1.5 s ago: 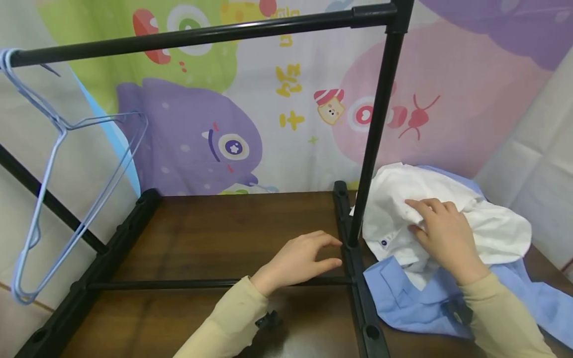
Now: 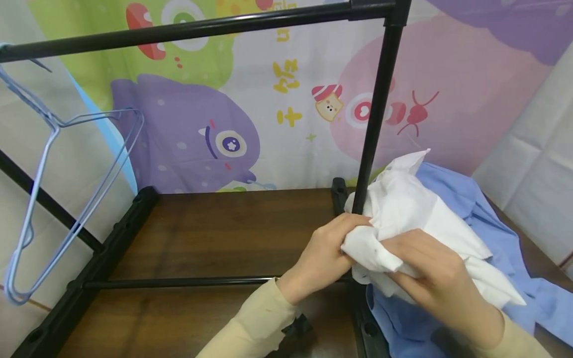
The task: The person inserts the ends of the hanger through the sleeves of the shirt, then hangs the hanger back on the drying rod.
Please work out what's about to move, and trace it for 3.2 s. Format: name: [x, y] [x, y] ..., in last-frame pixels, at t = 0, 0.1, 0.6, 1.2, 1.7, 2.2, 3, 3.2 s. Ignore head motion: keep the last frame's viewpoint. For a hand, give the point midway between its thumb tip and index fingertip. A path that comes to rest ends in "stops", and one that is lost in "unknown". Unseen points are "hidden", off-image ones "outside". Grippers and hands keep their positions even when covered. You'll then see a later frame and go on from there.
white button-up shirt: [421, 231] [419, 229] [398, 253] [394, 265] [390, 263] [390, 247] [354, 262] hidden
left hand: [358, 232] [355, 233] [344, 228] [346, 241] [335, 232] [328, 246] [321, 236] unknown
right hand: [374, 256] [373, 254] [379, 229] [368, 248] [384, 226] [406, 200] [342, 207] unknown

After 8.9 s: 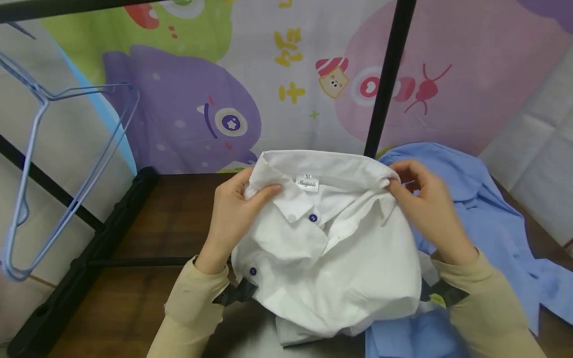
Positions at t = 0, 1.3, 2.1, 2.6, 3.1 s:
white button-up shirt: [327, 249] [338, 260] [351, 251] [338, 251] hidden
left hand: [273, 184] [288, 204] [242, 216] [224, 194] unknown
right hand: [379, 175] [368, 188] [429, 159] [393, 169] unknown

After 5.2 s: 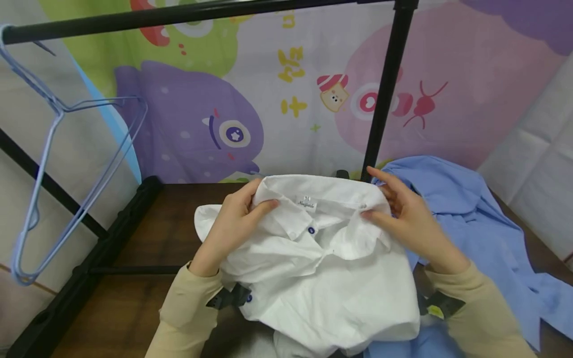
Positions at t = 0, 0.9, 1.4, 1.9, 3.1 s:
left hand: [272, 201] [253, 193] [116, 129] [73, 128] unknown

